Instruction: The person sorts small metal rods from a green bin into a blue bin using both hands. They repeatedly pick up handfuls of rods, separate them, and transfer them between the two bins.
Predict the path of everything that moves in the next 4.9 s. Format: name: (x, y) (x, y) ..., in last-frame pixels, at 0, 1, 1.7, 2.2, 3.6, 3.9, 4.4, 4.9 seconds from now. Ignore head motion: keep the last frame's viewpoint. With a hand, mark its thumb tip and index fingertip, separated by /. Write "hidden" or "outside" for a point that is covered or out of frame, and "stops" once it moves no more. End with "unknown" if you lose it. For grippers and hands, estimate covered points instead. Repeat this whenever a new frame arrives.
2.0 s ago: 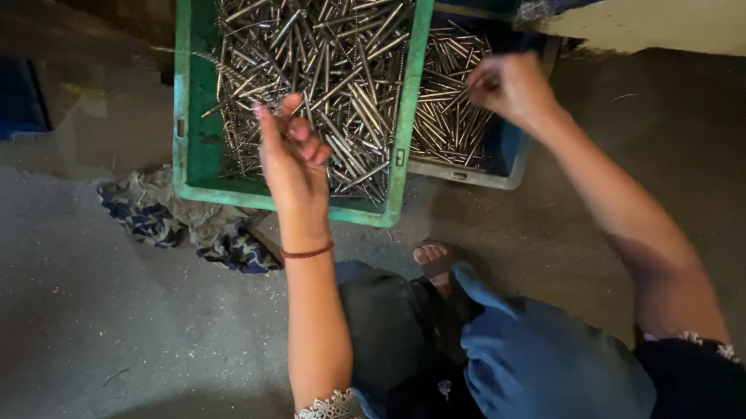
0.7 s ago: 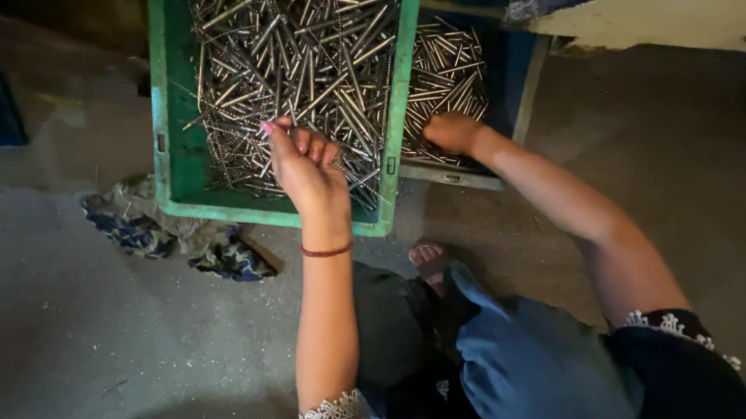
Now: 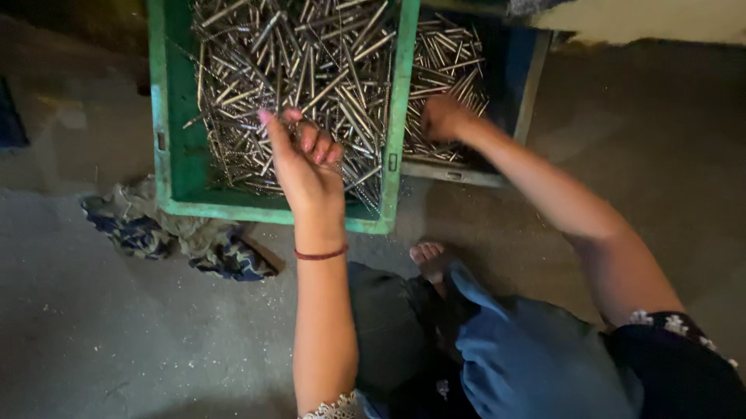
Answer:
bunch of curly metal shavings: (287, 144) (304, 144) (299, 137) (261, 148) (321, 141) (257, 150) stops
left hand: (259, 119)/(296, 122) (280, 120)/(298, 115) (278, 111)/(296, 110) (243, 130)/(257, 129) (331, 105)/(352, 94) (241, 130)/(254, 122) stops
right hand: (424, 138)/(420, 134) (452, 54)/(474, 28) (406, 112)/(406, 106) (379, 136)/(382, 136) (347, 135)/(341, 118) (435, 61)/(427, 45) (429, 97)/(432, 101) (424, 103)/(436, 94)

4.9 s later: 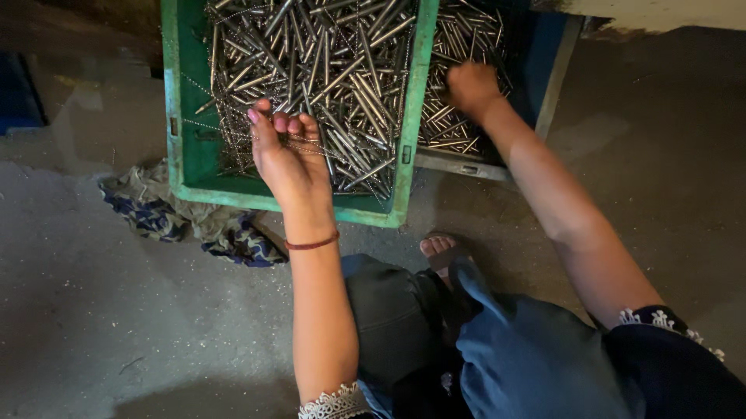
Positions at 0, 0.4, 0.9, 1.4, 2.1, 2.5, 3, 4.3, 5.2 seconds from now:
bunch of curly metal shavings: (266, 135) (267, 132) (275, 127) (254, 144) (273, 136) (278, 137) (271, 136) (302, 141) (274, 153)
left hand: (248, 115)/(262, 105) (250, 114)/(263, 104) (256, 106)/(272, 96) (234, 123)/(249, 116) (258, 116)/(274, 109) (263, 115)/(278, 107) (256, 118)/(271, 109) (289, 106)/(303, 113) (252, 121)/(270, 124)
right hand: (441, 91)/(454, 81) (461, 87)/(468, 77) (389, 144)/(382, 130) (413, 75)/(412, 71) (419, 84)/(422, 74) (415, 81)/(422, 71) (451, 91)/(474, 81) (405, 90)/(462, 29) (435, 83)/(443, 56)

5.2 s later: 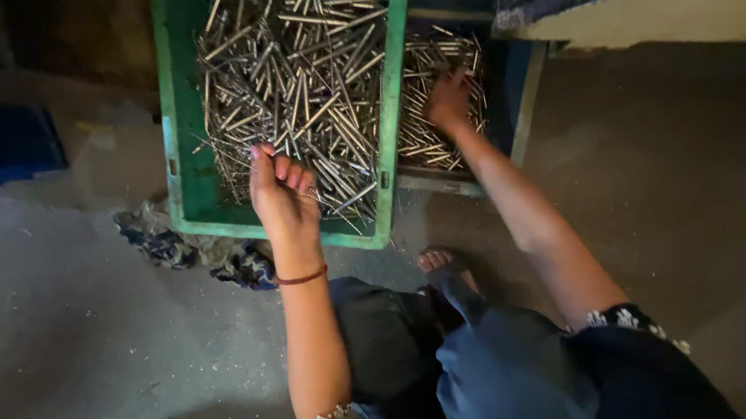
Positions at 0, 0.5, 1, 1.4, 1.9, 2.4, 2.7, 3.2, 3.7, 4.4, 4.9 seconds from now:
bunch of curly metal shavings: (270, 182) (286, 176) (279, 180) (250, 174) (265, 133) (220, 169) stops
bunch of small metal rods: hidden hidden hidden hidden hidden hidden (296, 48) (285, 106) (310, 117) (303, 126) (310, 118)
left hand: (250, 153)/(267, 154) (267, 145)/(282, 147) (261, 149)/(276, 152) (231, 159)/(245, 152) (273, 112)/(285, 108) (267, 115)/(240, 105) (265, 115)/(297, 84) (275, 101)/(281, 100) (277, 111)/(297, 98) (261, 122)/(289, 112) (269, 107)/(309, 99)
right hand: (427, 101)/(433, 76) (419, 147)/(403, 135) (440, 67)/(445, 58) (468, 66)/(472, 42) (387, 46)/(385, 42) (357, 79)/(346, 65) (312, 60)/(314, 46) (358, 79)/(348, 74) (292, 53)/(296, 52) (345, 101)/(362, 86) (299, 66)/(329, 58)

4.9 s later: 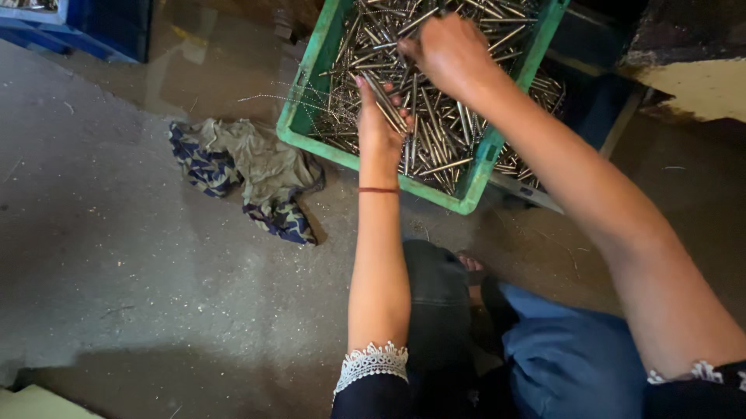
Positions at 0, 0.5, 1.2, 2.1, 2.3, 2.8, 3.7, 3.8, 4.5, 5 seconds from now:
bunch of small metal rods: (385, 102) (363, 103) (351, 111) (347, 110) (350, 106) (348, 109) (354, 112) (359, 109) (348, 118) (346, 114)
left hand: (355, 78)/(389, 86) (352, 81)/(360, 80) (342, 91)/(347, 87) (330, 89)/(340, 90) (325, 83)/(340, 85) (326, 81)/(349, 95) (321, 81)/(345, 86) (331, 84)/(352, 86) (345, 86)/(350, 95) (346, 90)/(350, 101)
right hand: (400, 51)/(426, 56) (431, 120)/(440, 112) (396, 101)/(422, 92) (399, 85)/(396, 76) (394, 54)/(391, 47) (406, 76)/(405, 70) (390, 64)/(410, 71) (372, 70)/(402, 74) (407, 54)/(428, 46) (391, 54)/(400, 42)

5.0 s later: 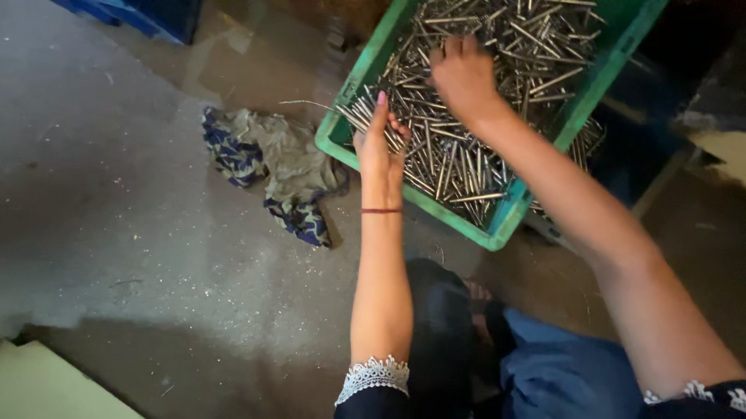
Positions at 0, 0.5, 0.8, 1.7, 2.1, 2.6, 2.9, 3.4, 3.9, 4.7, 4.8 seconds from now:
left hand: (381, 99)/(383, 109) (386, 95)/(397, 104) (389, 101)/(386, 114) (386, 100)/(388, 105) (377, 91)/(392, 99) (396, 100)/(393, 111) (394, 101)/(394, 108) (383, 93)/(392, 96) (394, 98)/(392, 104) (387, 105)/(384, 111) (389, 105)/(384, 109)
right hand: (431, 69)/(443, 58) (418, 65)/(453, 89) (414, 54)/(435, 52) (422, 88)/(426, 75) (405, 79)/(410, 83) (450, 80)/(439, 48) (450, 75)/(450, 60) (419, 50)/(428, 61) (459, 72)/(443, 64) (438, 57)/(449, 51) (435, 59)/(443, 52)

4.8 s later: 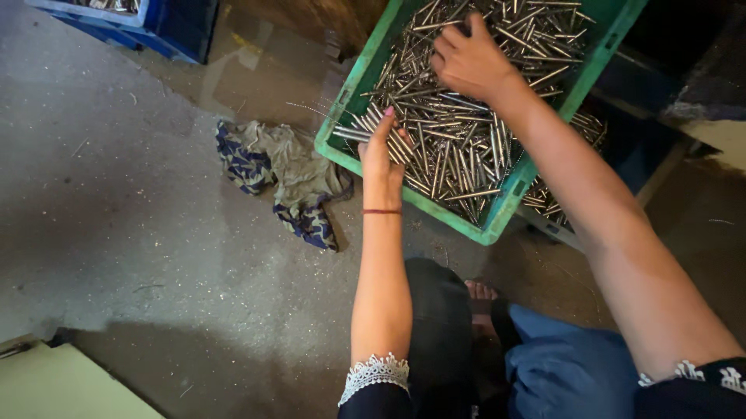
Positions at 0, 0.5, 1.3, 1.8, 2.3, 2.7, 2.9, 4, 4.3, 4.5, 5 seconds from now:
bunch of small metal rods: (379, 136) (377, 135) (382, 133) (386, 129) (408, 118) (398, 114) (407, 114) (582, 121) (573, 168) (566, 171) hidden
left hand: (391, 112)/(387, 115) (388, 111)/(385, 116) (391, 109)/(389, 114) (396, 105)/(395, 112) (410, 91)/(422, 91) (404, 95)/(407, 92) (422, 104)/(422, 97) (546, 138)/(544, 110) (461, 101)/(457, 84) (444, 108)/(441, 96) (445, 113)/(434, 101)
right hand: (433, 65)/(441, 58) (423, 57)/(435, 30) (450, 34)/(453, 12) (429, 111)/(437, 82) (421, 92)/(428, 97) (451, 72)/(453, 33) (449, 70)/(450, 70) (615, 66)/(595, 65) (599, 123)/(583, 129) (596, 120)/(579, 127) (622, 86)/(578, 87)

